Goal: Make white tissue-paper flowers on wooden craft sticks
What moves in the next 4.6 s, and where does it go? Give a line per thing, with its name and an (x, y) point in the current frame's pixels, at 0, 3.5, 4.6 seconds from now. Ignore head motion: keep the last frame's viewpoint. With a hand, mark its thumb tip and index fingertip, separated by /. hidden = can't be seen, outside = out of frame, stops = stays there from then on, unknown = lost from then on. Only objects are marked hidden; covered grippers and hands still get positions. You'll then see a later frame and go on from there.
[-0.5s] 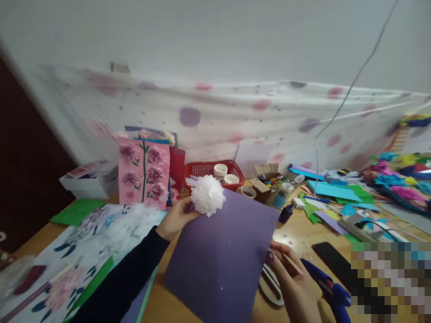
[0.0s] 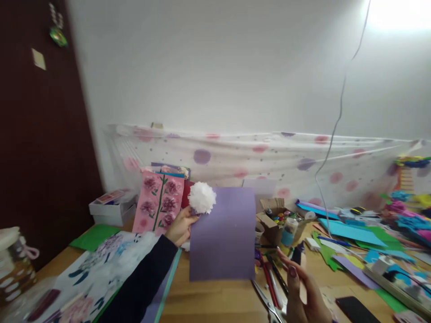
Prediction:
purple paper sheet: (223, 235) outside outside
white tissue-paper flower: (202, 198) (188, 276) (188, 276)
left hand: (205, 218)/(205, 205) outside/(205, 316) outside/(203, 319)
right hand: (290, 271)/(283, 259) (263, 311)/(252, 297) (214, 230)/(221, 230)

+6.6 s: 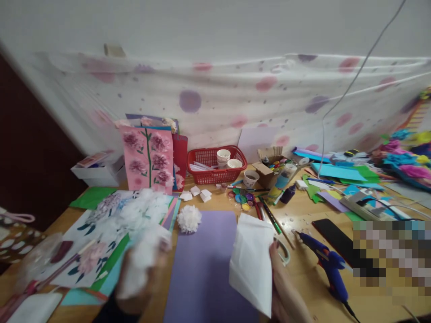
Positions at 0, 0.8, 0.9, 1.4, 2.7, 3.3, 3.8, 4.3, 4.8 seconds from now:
white tissue roll: (256, 238) (233, 247) (232, 248) (223, 259) (253, 232) (231, 209) (222, 240) (217, 247) (228, 193)
smooth white tissue sheet: (143, 260) (197, 298) stops
crumpled white tissue sheet: hidden hidden hidden hidden hidden hidden (211, 264) (196, 284) (150, 272)
left hand: (170, 247)/(173, 235) (223, 264)/(219, 260) (219, 262)/(217, 257) (184, 240)/(174, 262) (197, 255)/(191, 247) (179, 270)/(176, 256) (203, 241)/(203, 244) (172, 236)/(171, 249) (130, 234)/(123, 253)
right hand: (269, 241)/(250, 243) (240, 253)/(224, 245) (238, 254)/(225, 245) (223, 265)/(219, 259) (247, 226)/(244, 221) (224, 209)/(226, 204) (224, 232)/(213, 225) (219, 241)/(202, 237) (224, 192)/(229, 188)

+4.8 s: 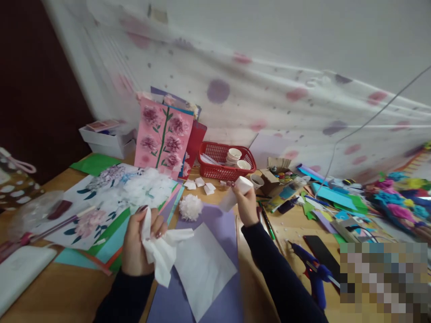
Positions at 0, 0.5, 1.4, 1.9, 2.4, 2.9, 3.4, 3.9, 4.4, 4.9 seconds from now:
white tissue roll: (240, 190) (231, 182) stops
smooth white tissue sheet: (204, 269) (204, 269) (204, 269) (204, 269) (204, 269) (204, 269) (204, 269) (205, 275) (211, 281) (199, 289)
crumpled white tissue sheet: (162, 247) (170, 227) (202, 251) (216, 256) (212, 254) (214, 250) (203, 249) (193, 242) (201, 258) (198, 276)
left hand: (147, 207)/(137, 223) (161, 231)/(163, 200) (196, 237)/(195, 236) (202, 259)/(207, 230) (195, 253)/(208, 236) (212, 262)/(212, 233) (194, 245)/(202, 234) (197, 243)/(196, 230) (202, 262)/(206, 255) (202, 277)/(202, 271)
right hand: (237, 188)/(240, 186) (225, 179)/(232, 176) (227, 234)/(211, 233) (215, 255)/(211, 243) (226, 238)/(202, 245) (219, 243)/(212, 243) (212, 254)/(208, 253) (214, 262)/(211, 248) (220, 264)/(224, 281) (225, 266)/(224, 268)

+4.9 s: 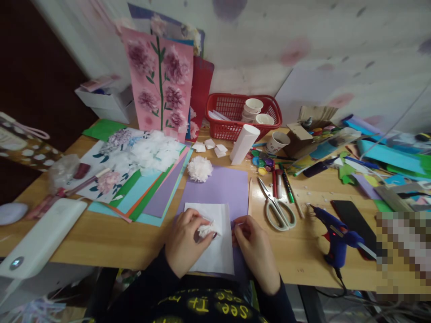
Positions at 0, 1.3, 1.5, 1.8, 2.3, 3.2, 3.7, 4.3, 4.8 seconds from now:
crumpled white tissue sheet: (206, 231) (207, 231) (207, 226) (207, 220) (205, 222) (209, 230) (218, 221) (213, 218) (217, 231)
left hand: (210, 231)/(210, 227) (197, 236)/(203, 226) (202, 233)/(202, 217) (195, 217)/(196, 203) (177, 194)/(183, 184) (204, 213)/(202, 211) (208, 217)/(204, 224) (178, 197)/(176, 169) (197, 208)/(201, 219)
right hand: (234, 225)/(233, 226) (222, 241)/(214, 239) (220, 237)/(216, 232) (227, 227)/(226, 227) (239, 220)/(236, 223) (220, 235)/(213, 222) (238, 230)/(231, 223) (241, 216)/(233, 207) (231, 211)/(214, 206)

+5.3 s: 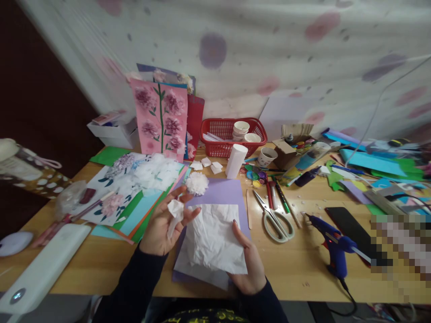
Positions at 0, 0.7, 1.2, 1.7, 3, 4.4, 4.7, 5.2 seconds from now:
crumpled white tissue sheet: (214, 238) (216, 238) (221, 236) (221, 230) (226, 231) (224, 232) (226, 234) (227, 236)
left hand: (185, 201)/(185, 189) (193, 200)/(210, 222) (219, 237)/(228, 218) (212, 235)/(219, 203) (207, 237)/(210, 218) (207, 225)/(207, 221) (212, 234)/(227, 223) (214, 231)/(220, 214)
right hand: (229, 222)/(216, 221) (227, 222)/(208, 221) (234, 219)/(226, 212) (224, 227)/(225, 209) (229, 226)/(224, 216) (232, 222)/(231, 216) (227, 226)/(227, 221) (225, 228)/(225, 218)

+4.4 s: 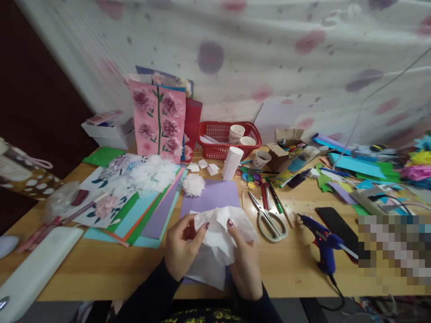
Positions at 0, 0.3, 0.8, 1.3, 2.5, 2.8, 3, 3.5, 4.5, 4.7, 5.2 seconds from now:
crumpled white tissue sheet: (221, 231) (223, 233) (224, 236) (221, 238) (207, 225) (210, 227) (211, 227) (210, 226) (204, 221) (206, 221) (205, 228)
left hand: (204, 225)/(204, 222) (209, 234)/(224, 223) (211, 231)/(217, 214) (208, 224)/(212, 219) (210, 221)/(208, 215) (205, 214)/(202, 213) (208, 217)/(202, 217) (212, 231)/(207, 220) (210, 224)/(204, 218) (207, 218)/(206, 218) (212, 222)/(207, 221)
right hand: (229, 222)/(227, 216) (223, 226)/(223, 221) (222, 228)/(221, 218) (222, 231)/(224, 224) (217, 234)/(209, 223) (204, 246)/(202, 230) (211, 237)/(203, 236) (213, 230)/(219, 229) (218, 225)/(213, 225) (217, 234)/(207, 222) (217, 238)/(213, 240)

